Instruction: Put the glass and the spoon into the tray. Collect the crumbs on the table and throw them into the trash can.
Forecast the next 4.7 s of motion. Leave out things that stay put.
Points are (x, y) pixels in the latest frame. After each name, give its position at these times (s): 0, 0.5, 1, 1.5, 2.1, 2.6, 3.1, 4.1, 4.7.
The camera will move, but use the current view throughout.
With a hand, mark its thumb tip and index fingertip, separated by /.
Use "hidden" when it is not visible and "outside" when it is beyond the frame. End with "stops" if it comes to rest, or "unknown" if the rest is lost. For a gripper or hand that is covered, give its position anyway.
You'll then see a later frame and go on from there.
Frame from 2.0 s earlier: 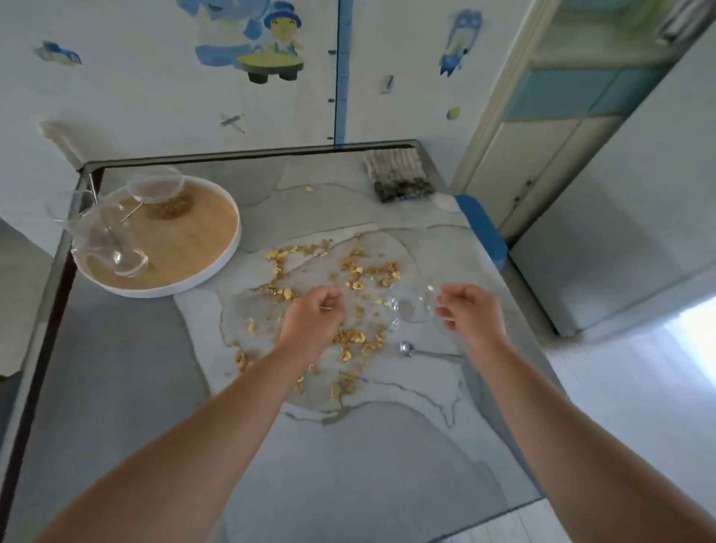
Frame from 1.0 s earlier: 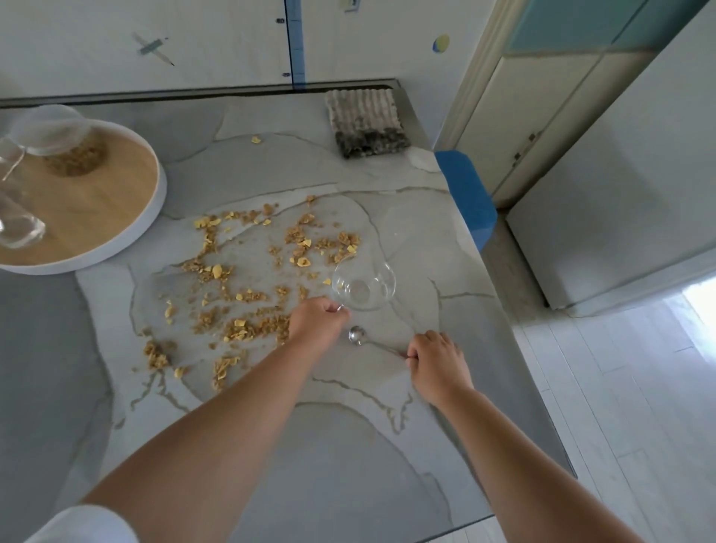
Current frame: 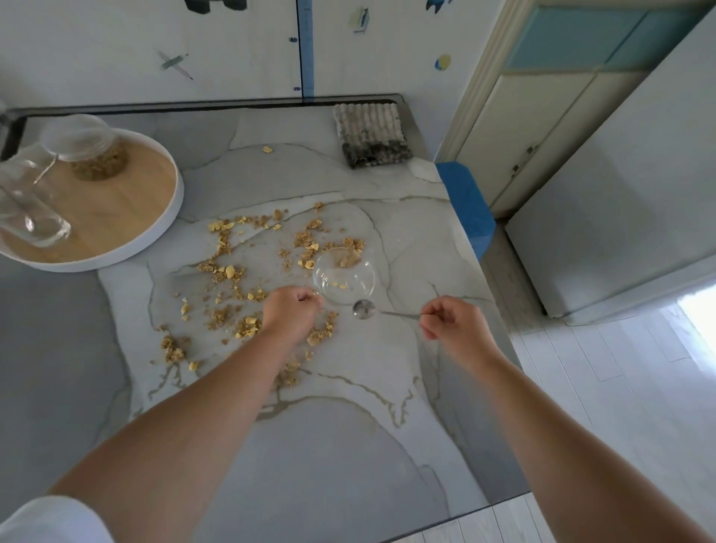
small glass cup: (343, 277) (328, 275) (245, 255) (124, 195) (130, 172) stops
small metal spoon: (387, 312) (339, 279) (264, 255) (143, 196) (146, 176) (149, 169) stops
left hand: (318, 294)/(322, 304) (297, 291)/(302, 299) (220, 283)/(224, 289) (99, 219)/(103, 227) (109, 193)/(117, 196) (118, 191)/(92, 186) (190, 234)/(195, 232) (258, 304)/(260, 301) (287, 257)/(298, 265)
right hand: (426, 320)/(421, 321) (372, 274)/(368, 277) (289, 223)/(273, 238) (156, 172)/(148, 176) (145, 151)/(142, 154) (163, 152)/(182, 159) (270, 221)/(273, 213) (342, 266)/(336, 251) (336, 245)/(333, 240)

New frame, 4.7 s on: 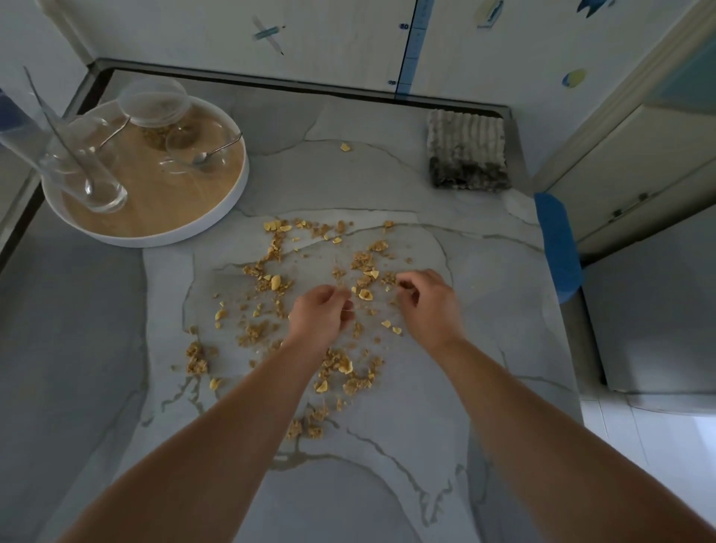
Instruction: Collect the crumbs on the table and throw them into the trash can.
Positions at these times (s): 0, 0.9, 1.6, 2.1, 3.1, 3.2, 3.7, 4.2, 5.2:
handful of nut crumbs: hidden (351, 292) (319, 305) (310, 304) (287, 292) (282, 294) (216, 355) (226, 409) (138, 410)
left hand: (342, 285)/(352, 296) (339, 264)/(364, 276) (317, 281)/(328, 289) (305, 278)/(325, 286) (277, 260)/(305, 271) (272, 264)/(297, 274) (224, 331)/(236, 329) (216, 375)/(241, 386) (126, 382)/(143, 380)
right hand: (401, 284)/(398, 275) (367, 278)/(365, 256) (365, 277)/(351, 259) (356, 268)/(351, 268) (309, 266)/(303, 249) (289, 278)/(284, 258) (288, 419)/(283, 389) (266, 406)/(264, 396) (212, 353)/(203, 346)

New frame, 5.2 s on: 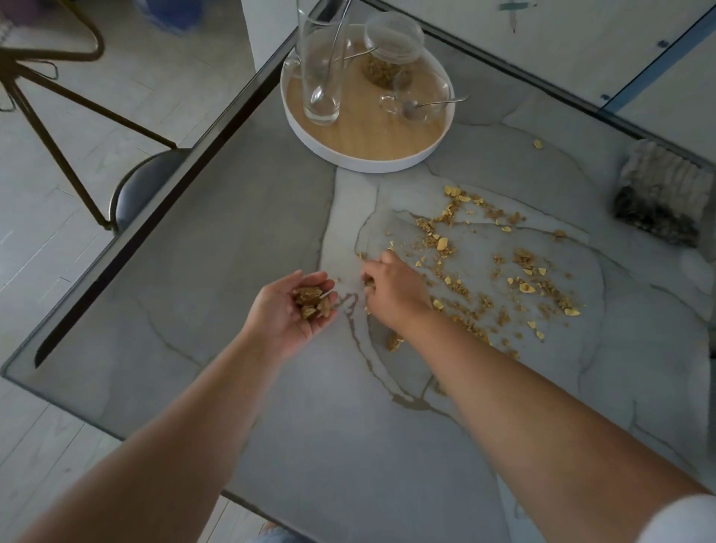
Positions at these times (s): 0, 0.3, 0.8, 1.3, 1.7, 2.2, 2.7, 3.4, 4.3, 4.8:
handful of nut crumbs: (312, 302) (357, 291) (363, 286) (354, 298) (398, 313) (431, 321) (404, 310) (398, 305) (380, 300) (368, 260)
handful of nut crumbs: hidden hidden hidden hidden hidden hidden (533, 360) hidden (496, 331) (480, 307)
left hand: (306, 274)/(329, 279) (350, 258)/(372, 270) (368, 259)/(383, 268) (360, 273)/(377, 281) (413, 285)/(429, 297) (438, 290)/(462, 303) (415, 283)/(431, 292) (407, 278)/(421, 287) (385, 270)/(401, 277) (375, 232)/(389, 239)
right hand: (374, 282)/(364, 272) (369, 266)/(367, 246) (395, 342)/(387, 317) (405, 328)/(410, 323) (417, 301)/(422, 289) (489, 359)/(490, 355) (540, 351)/(524, 344) (441, 378)/(447, 354) (493, 303)/(491, 313) (415, 270)/(422, 271)

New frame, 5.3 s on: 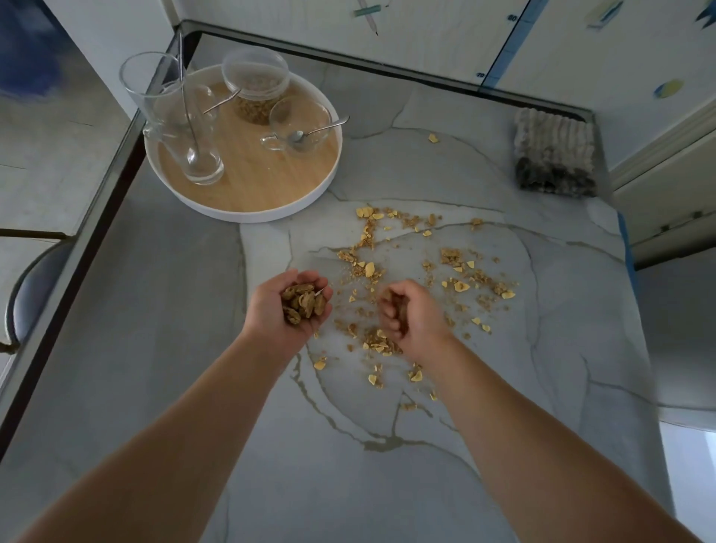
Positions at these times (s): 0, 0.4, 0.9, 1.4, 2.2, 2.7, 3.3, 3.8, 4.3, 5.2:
handful of nut crumbs: (302, 303) (303, 315) (315, 315) (344, 290) (327, 260) (358, 243) (361, 242) (362, 242) (359, 243) (389, 252)
handful of nut crumbs: (401, 312) (411, 304) (424, 293) (438, 282) (451, 261) (458, 249) (455, 228) (453, 212) hidden hidden
left hand: (303, 272)/(317, 277) (303, 284)/(318, 289) (317, 285)/(331, 290) (344, 261)/(357, 269) (328, 233)/(342, 235) (358, 217)/(373, 219) (362, 218)/(377, 218) (362, 217)/(379, 218) (361, 219)/(375, 219) (389, 225)/(405, 229)
right hand: (387, 289)/(381, 300) (348, 313)/(355, 316) (366, 297)/(363, 305) (439, 247)/(430, 266) (358, 230)/(359, 241) (449, 230)/(448, 236) (421, 213)/(422, 217) (446, 185)/(440, 195) (411, 217)/(418, 215) (445, 252)/(449, 247)

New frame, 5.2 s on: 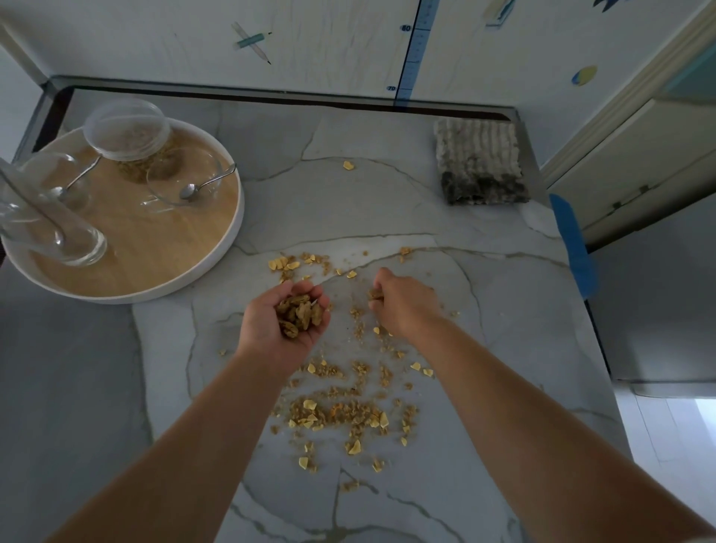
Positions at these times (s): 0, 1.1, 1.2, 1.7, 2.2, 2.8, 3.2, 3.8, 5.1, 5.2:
handful of nut crumbs: (298, 315) (354, 348) (357, 354) (362, 388) (450, 413) (652, 482) outside (572, 461) hidden hidden
handful of nut crumbs: hidden hidden hidden (455, 343) (539, 406) outside outside (601, 436) hidden hidden
left hand: (295, 282)/(311, 286) (352, 314)/(370, 320) (353, 321)/(372, 325) (354, 353)/(375, 356) (446, 371)/(469, 382) (647, 429)/(693, 455) outside (556, 448)/(568, 440) (639, 465)/(668, 466) (669, 463)/(707, 466)
right hand: (373, 293)/(379, 284) (452, 313)/(453, 312) (444, 314)/(444, 303) (434, 322)/(444, 333) (540, 363)/(541, 379) outside outside (596, 419)/(600, 424) (679, 428)/(669, 433) outside/(709, 428)

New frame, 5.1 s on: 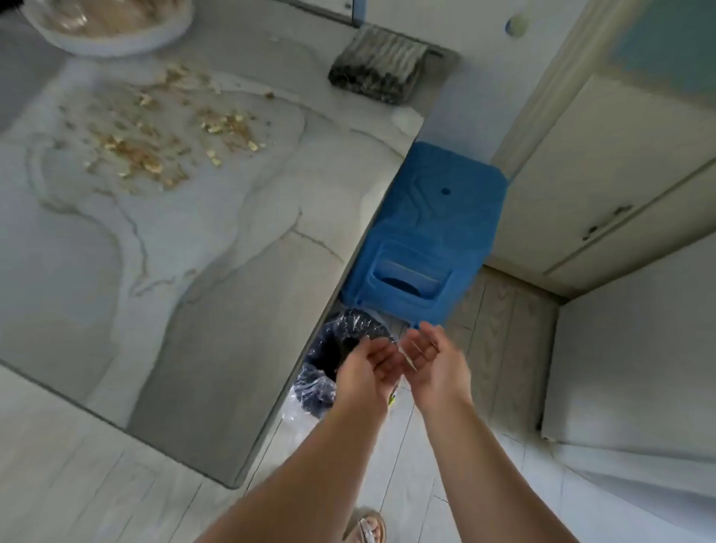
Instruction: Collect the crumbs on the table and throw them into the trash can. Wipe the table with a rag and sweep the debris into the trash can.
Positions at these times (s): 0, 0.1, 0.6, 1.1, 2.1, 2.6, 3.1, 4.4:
gray ribbed rag: (378, 64) (378, 64) (378, 64) (378, 64) (380, 60) (386, 76) (313, 56) (289, 60)
left hand: (370, 340)/(390, 345) (368, 312)/(389, 316) (219, 193)/(236, 189) (71, 84)/(74, 84) (260, 47)/(267, 56) (272, 58)/(276, 52) (230, 41)/(238, 40) (212, 52)/(224, 40)
right hand: (428, 326)/(414, 324) (438, 298)/(422, 296) (325, 179)/(302, 177) (160, 131)/(146, 127) (332, 52)/(370, 50) (360, 74)/(382, 50) (304, 64)/(308, 39) (281, 57)/(277, 41)

